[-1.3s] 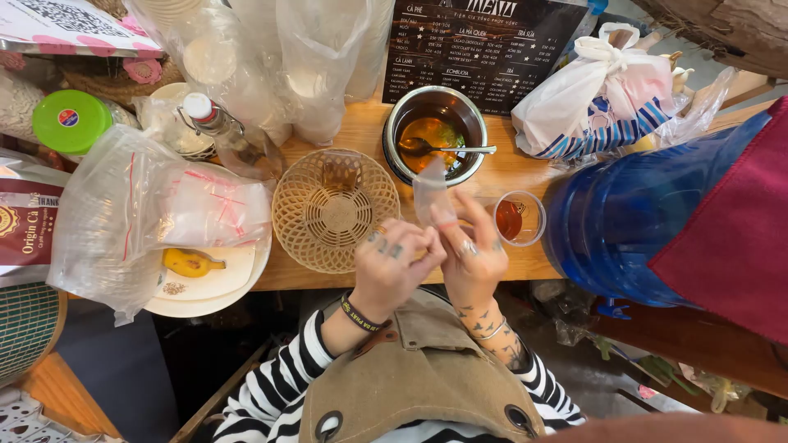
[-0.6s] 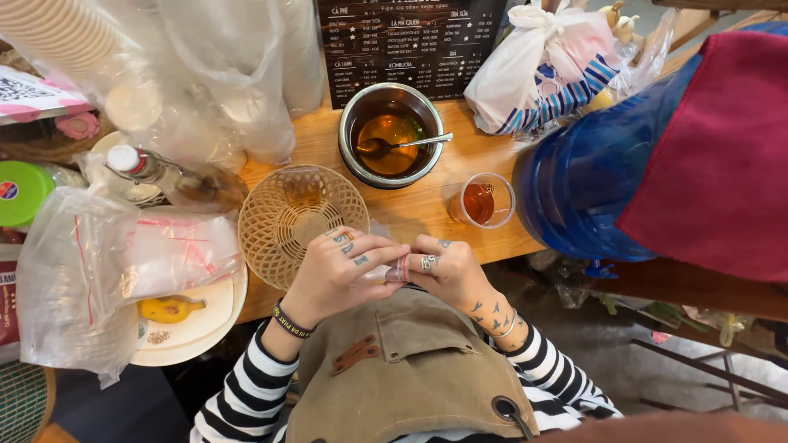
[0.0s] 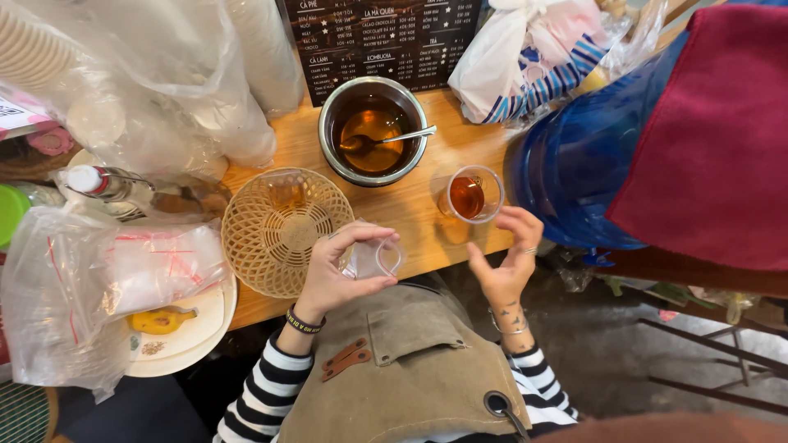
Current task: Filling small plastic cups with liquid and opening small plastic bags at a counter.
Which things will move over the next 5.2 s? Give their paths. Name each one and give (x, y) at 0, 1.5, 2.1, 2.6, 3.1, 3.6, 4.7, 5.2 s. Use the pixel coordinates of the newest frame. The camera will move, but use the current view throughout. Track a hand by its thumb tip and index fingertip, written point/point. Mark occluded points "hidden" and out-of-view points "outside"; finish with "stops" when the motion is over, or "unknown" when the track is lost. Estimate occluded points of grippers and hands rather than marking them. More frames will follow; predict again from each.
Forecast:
clear plastic cup: (473, 194) (506, 213) (501, 226) (498, 227) (498, 230) (500, 230) stops
small zip bag: (373, 260) (407, 235) (419, 241) (419, 242) (409, 244) stops
left hand: (402, 282)/(393, 235) (436, 257)/(427, 215) (447, 267)/(437, 214) (442, 264)/(437, 214) (445, 268)/(435, 215) (444, 267)/(433, 217) (445, 267)/(433, 222) (447, 267)/(434, 224)
right hand: (466, 239)/(500, 219) (474, 249)/(518, 160) (486, 255)/(503, 169) (481, 264)/(499, 169) (475, 263)/(495, 170) (480, 269)/(498, 169) (486, 278)/(501, 175) (484, 272)/(498, 179)

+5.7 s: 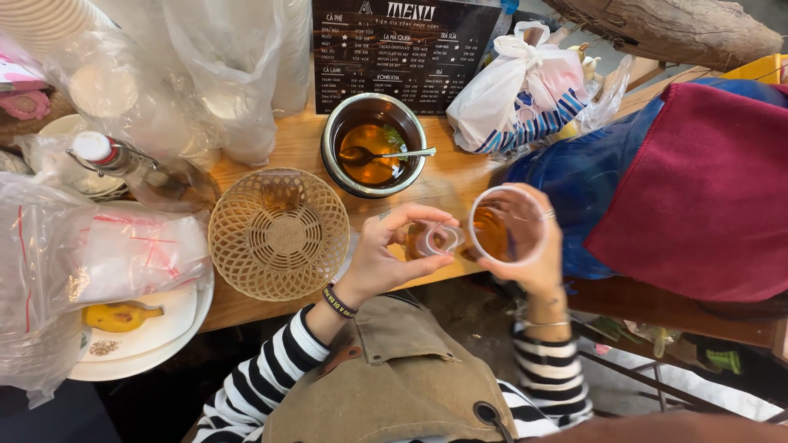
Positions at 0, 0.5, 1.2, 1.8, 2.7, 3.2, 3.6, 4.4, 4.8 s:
clear plastic cup: (504, 226) (469, 221) (473, 231) (479, 250) stops
small zip bag: (431, 239) (424, 229) (429, 220) (434, 195) (442, 205) (443, 195) (445, 198) (436, 209) (392, 206)
left hand: (456, 262)/(450, 218) (442, 248)/(432, 208) (452, 246)/(423, 183) (422, 214)/(402, 155) (436, 198)/(435, 180) (430, 180)/(432, 175) (438, 191)/(433, 181) (410, 186)/(421, 199) (387, 181)/(384, 192)
right hand: (470, 262)/(506, 188) (444, 255)/(500, 194) (449, 221)/(449, 216) (476, 180)/(472, 179) (467, 179)/(464, 181) (431, 189)/(445, 162) (439, 188)/(450, 180) (443, 190)/(446, 195) (406, 176)/(414, 183)

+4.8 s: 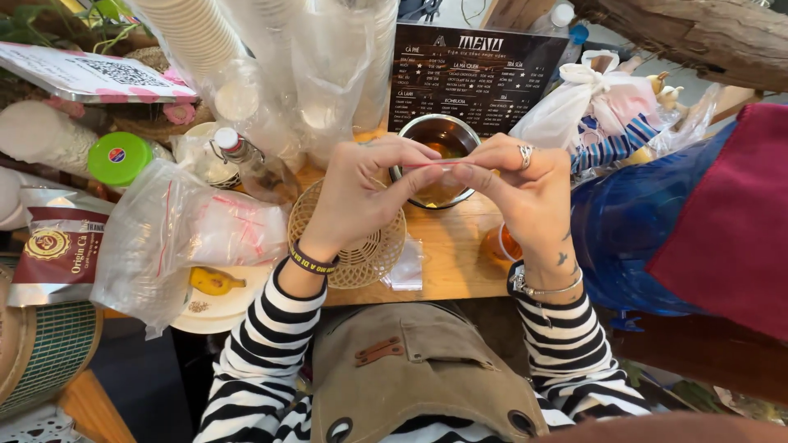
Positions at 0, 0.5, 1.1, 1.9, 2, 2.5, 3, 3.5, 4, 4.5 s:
small zip bag: (437, 180) (432, 174) (422, 182) (350, 209) (350, 206) stops
small zip bag: (405, 265) (405, 265) (405, 265) (405, 265) (405, 265) (405, 265) (407, 263) (446, 238) (466, 226) (491, 195)
left hand: (437, 169)/(433, 177) (416, 149)/(427, 168) (409, 158)/(418, 162) (353, 197)/(355, 194) (356, 193)/(355, 191) (345, 180)/(345, 175) (342, 185)/(345, 180) (430, 256)/(444, 209) (457, 244)/(452, 239) (467, 234)/(472, 222)
right hand: (454, 169)/(461, 175) (453, 152)/(455, 161) (438, 153)/(437, 162) (444, 192)/(436, 177) (448, 194)/(440, 180) (429, 254)/(430, 241) (422, 247)/(422, 245) (464, 246)/(455, 238) (466, 247)/(466, 238) (470, 227)/(469, 225)

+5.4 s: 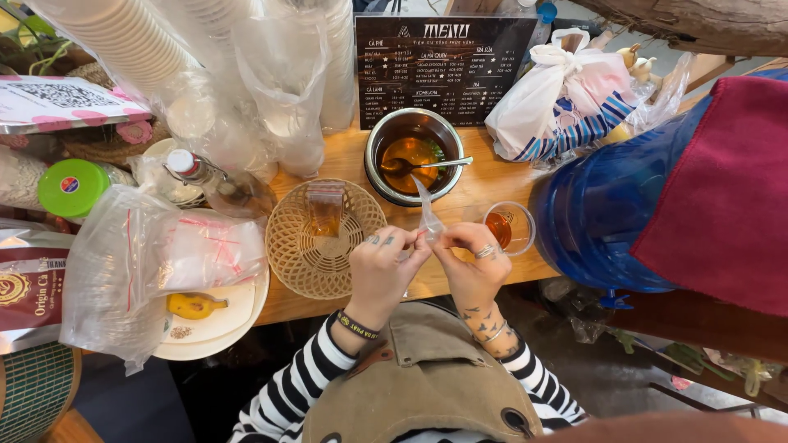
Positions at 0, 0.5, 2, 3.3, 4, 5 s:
clear plastic cup: (505, 229) (505, 229) (505, 229) (528, 220) (560, 199) (546, 200)
small zip bag: (427, 209) (418, 243) (438, 260) (452, 233) (477, 224) (423, 229)
left hand: (414, 235)/(413, 247) (436, 279)/(438, 207) (435, 276)/(442, 250) (453, 258)/(455, 213) (496, 248)/(495, 194) (492, 244)/(487, 191)
right hand: (438, 232)/(440, 234) (422, 256)/(415, 254) (438, 286)/(434, 285) (490, 245)/(548, 183) (524, 220)/(572, 149) (519, 229)/(562, 147)

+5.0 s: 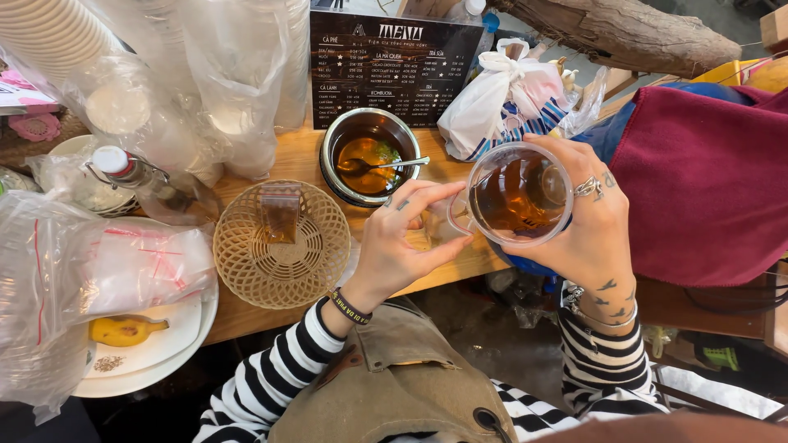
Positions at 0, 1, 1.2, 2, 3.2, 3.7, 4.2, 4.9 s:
clear plastic cup: (518, 193) (517, 194) (517, 194) (453, 223) (432, 230) stops
small zip bag: (448, 218) (445, 219) (444, 220) (428, 217) (433, 217) (434, 202) (434, 200) (403, 213)
left hand: (467, 238)/(463, 186) (466, 236)/(462, 189) (466, 236)/(461, 192) (441, 234)/(435, 188) (430, 216)/(425, 197) (429, 196)/(425, 185) (426, 196)/(423, 192) (393, 202)/(390, 198)
right hand: (492, 222)/(532, 143) (490, 223)/(529, 145) (490, 222)/(529, 144) (423, 243)/(458, 194) (453, 204)/(445, 207) (434, 201)/(447, 177) (432, 199)/(448, 172) (402, 211)/(415, 168)

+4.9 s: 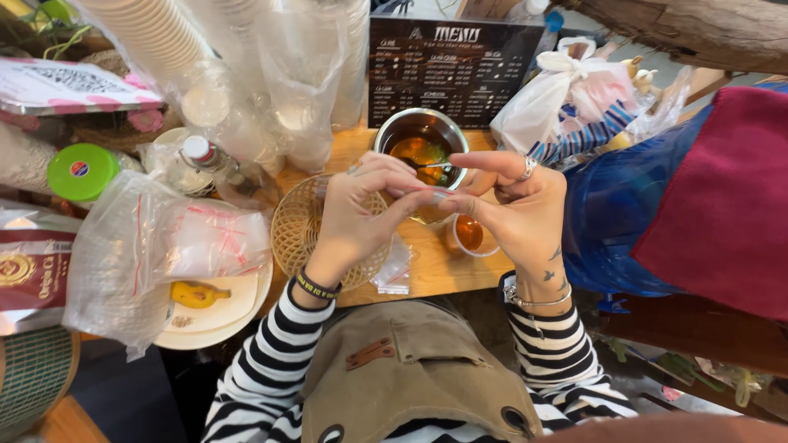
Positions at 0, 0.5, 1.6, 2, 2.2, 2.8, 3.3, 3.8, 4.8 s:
small zip bag: (435, 204) (376, 216) (360, 204) stops
small zip bag: (393, 268) (393, 268) (393, 268) (393, 268) (389, 268) (405, 251) (404, 203) (433, 207) (418, 230)
left hand: (430, 195)/(426, 191) (405, 240)/(401, 220) (313, 238)/(317, 230) (305, 242)/(307, 236) (304, 242)/(306, 237) (399, 256)/(391, 236) (399, 230)/(410, 223) (410, 247)/(418, 227) (405, 251)/(408, 247)
right hand: (437, 204)/(453, 163) (389, 207)/(398, 161) (373, 200)/(372, 194) (405, 220)/(407, 212) (395, 272)/(400, 242) (421, 252)/(441, 230) (408, 235)/(404, 231) (419, 244)/(422, 230) (413, 242)/(419, 250)

